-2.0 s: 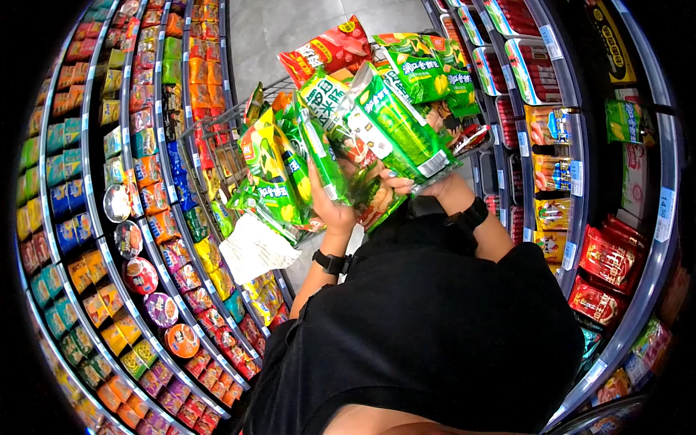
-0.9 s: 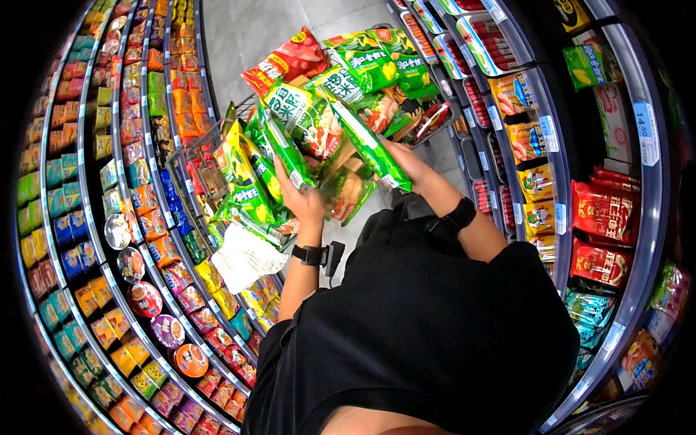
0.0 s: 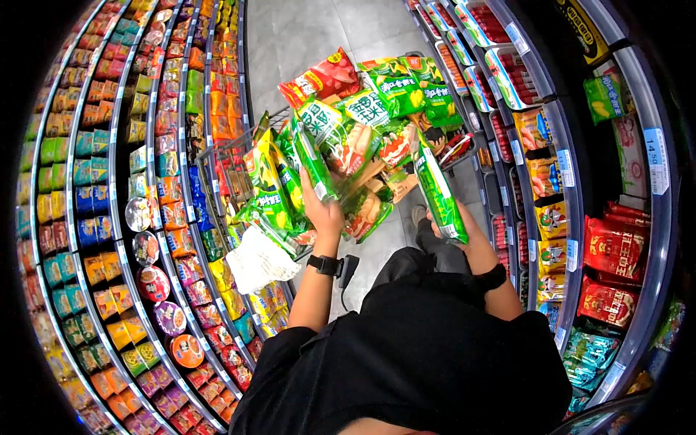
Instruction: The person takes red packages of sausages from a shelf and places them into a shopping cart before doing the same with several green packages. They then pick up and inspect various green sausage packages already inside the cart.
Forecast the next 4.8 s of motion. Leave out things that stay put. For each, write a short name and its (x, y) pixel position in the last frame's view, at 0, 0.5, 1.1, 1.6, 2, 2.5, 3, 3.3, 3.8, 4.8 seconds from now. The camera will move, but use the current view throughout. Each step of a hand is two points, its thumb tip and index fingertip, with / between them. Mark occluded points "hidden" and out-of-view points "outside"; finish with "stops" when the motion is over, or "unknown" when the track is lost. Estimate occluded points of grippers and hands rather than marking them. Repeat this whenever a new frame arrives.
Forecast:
green corn sausage package: (438, 190) (526, 146) (587, 150) (587, 158) stops
green corn sausage package: (313, 161) (315, 164) (299, 163) (329, 169) (390, 304) (349, 367) (346, 388) (333, 397) (325, 390) (338, 181)
left hand: (328, 197)/(304, 170) (329, 199)/(304, 170) (311, 201)/(293, 177) (324, 232)/(313, 202) (429, 348)/(370, 353) (417, 377)/(335, 370) (424, 383)/(382, 367) (426, 394)/(399, 376) (417, 386)/(386, 375) (276, 221)/(249, 220)
right hand: (449, 191)/(431, 202) (539, 154)/(522, 148) (599, 163)/(605, 179) (416, 242)/(440, 140) (373, 357)/(401, 235) (348, 417)/(333, 355) outside/(301, 423) outside (348, 434)/(277, 434) (344, 215)/(339, 160)

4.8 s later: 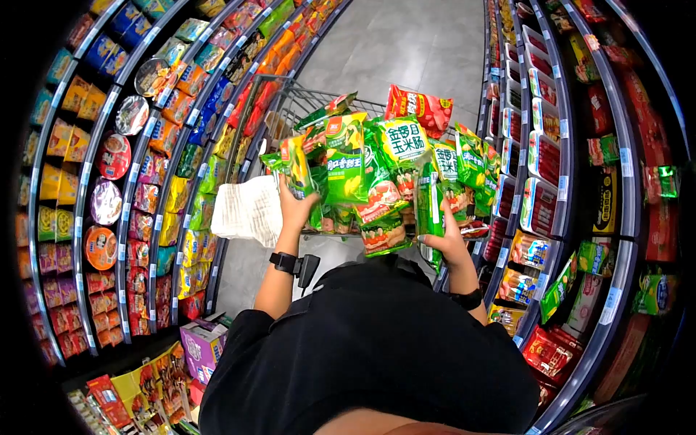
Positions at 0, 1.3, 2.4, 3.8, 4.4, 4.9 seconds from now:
green corn sausage package: (428, 209) (395, 205) (270, 199) (273, 181) stops
green and yellow sausage package: (295, 166) (342, 169) (342, 159) stops
left hand: (315, 194)/(284, 174) (319, 163)/(311, 139) (252, 176)/(265, 177) (300, 175)/(287, 143) (357, 178)/(324, 134) (352, 171)/(322, 129)
right hand: (423, 239)/(434, 194) (373, 229)/(404, 182) (247, 216)/(255, 180) (107, 401)/(140, 434) (617, 369)/outside (508, 101)/(470, 166)

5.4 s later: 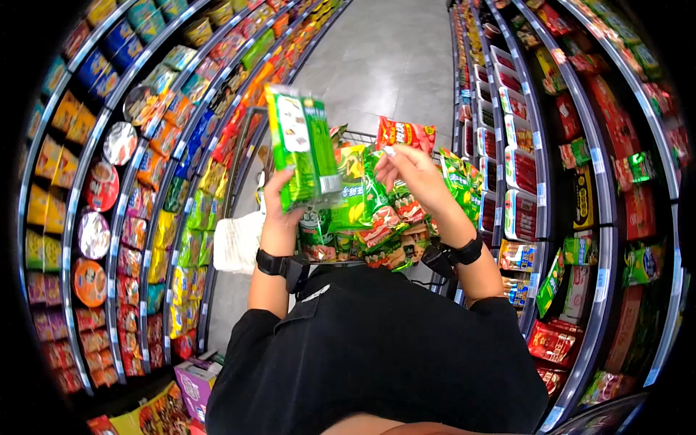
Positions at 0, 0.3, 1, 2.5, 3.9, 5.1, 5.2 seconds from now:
green corn sausage package: (301, 147) (296, 143) (318, 179) (395, 198) (471, 230) (406, 207) (406, 207)
left hand: (287, 170)/(295, 146) (251, 177)/(305, 119) (345, 212)/(344, 165) (407, 240)/(415, 213) (459, 261)/(458, 233) (413, 405)/(423, 368) (386, 419)/(389, 385)
right hand: (390, 152)/(377, 167) (362, 196)/(347, 202) (403, 200)/(400, 181) (424, 242)/(432, 224) (479, 267)/(483, 248) (415, 239)/(412, 219) (416, 239)/(412, 219)

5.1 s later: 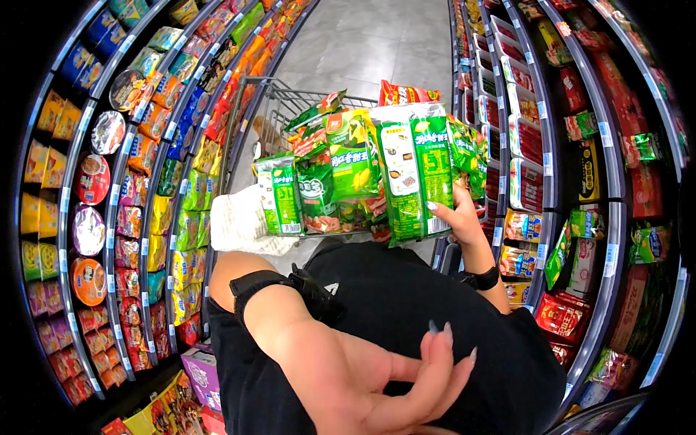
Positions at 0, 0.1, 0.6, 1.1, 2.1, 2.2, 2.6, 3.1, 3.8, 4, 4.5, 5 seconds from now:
green corn sausage package: (415, 172) (416, 172) (416, 172) (412, 178) (373, 186) (371, 187) (351, 186) (314, 182) (307, 177) (312, 176) (325, 175) (314, 165)
green corn sausage package: (280, 195) (280, 195) (280, 195) (280, 195) (280, 195) (280, 195) (279, 184) (249, 194) (199, 190) (233, 185) (250, 186) (263, 191)
left hand: (455, 397)/(466, 355) (426, 417)/(428, 378) (225, 165)/(262, 208) (222, 195)/(256, 228) (329, 257)/(337, 263) (305, 228)/(306, 223) (294, 208)/(261, 173) (249, 205)/(214, 163) (200, 209)/(165, 160) (238, 199)/(205, 152) (247, 196)/(228, 151) (273, 202)/(249, 153)
right hand: (430, 205)/(425, 184) (431, 206)/(425, 184) (430, 206)/(424, 186) (425, 212)/(421, 191) (389, 219)/(385, 204) (385, 218)/(383, 203) (361, 218)/(362, 203) (321, 211)/(324, 200) (313, 206)/(316, 192) (317, 207)/(320, 194) (326, 201)/(332, 192) (315, 198)/(331, 189)

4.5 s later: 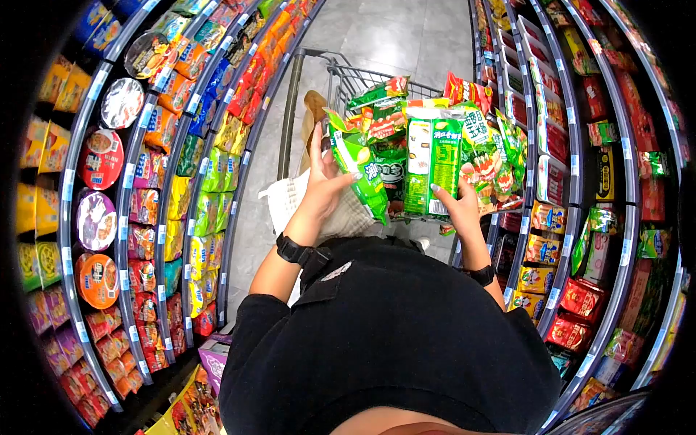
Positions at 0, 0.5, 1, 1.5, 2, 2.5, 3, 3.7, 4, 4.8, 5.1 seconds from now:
green corn sausage package: (432, 162) (428, 152) (421, 101) (404, 96) (409, 101) (402, 99) (400, 130) (368, 147) (369, 138) (357, 179) (357, 179)
green corn sausage package: (358, 166) (358, 173) (372, 184) (372, 184) (372, 184) (372, 184) (372, 184) hidden hidden hidden hidden
left hand: (357, 178)/(322, 124) (365, 185)/(340, 129) outside/(252, 417) unknown
right hand: (435, 188)/(436, 180) (432, 186)/(444, 177) (442, 146)/(463, 138) (431, 147)/(451, 124) (438, 150)/(455, 133) (434, 148)/(447, 130) (406, 157)/(408, 148) (376, 189)/(385, 193) (420, 189)/(413, 193) (523, 185)/(518, 187) (520, 193)/(516, 195)

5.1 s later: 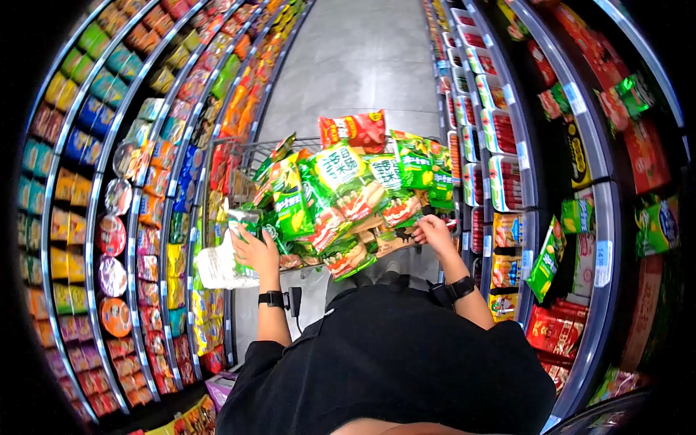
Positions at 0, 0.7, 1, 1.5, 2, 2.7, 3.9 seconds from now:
green and yellow sausage package: (413, 160) (413, 160) (413, 160) (410, 153) (365, 175) (338, 184) (339, 183)
left hand: (263, 233)/(238, 225) (335, 209)/(316, 189) (386, 201)/(380, 186) (384, 193)/(377, 182) (347, 165)/(384, 163) (332, 172)/(361, 184) (333, 175)/(361, 184)
right hand: (419, 220)/(416, 223) (401, 178)/(428, 160) (396, 185)/(425, 159) (405, 172)/(419, 155) (399, 204)/(391, 178) outside outside/(517, 426)

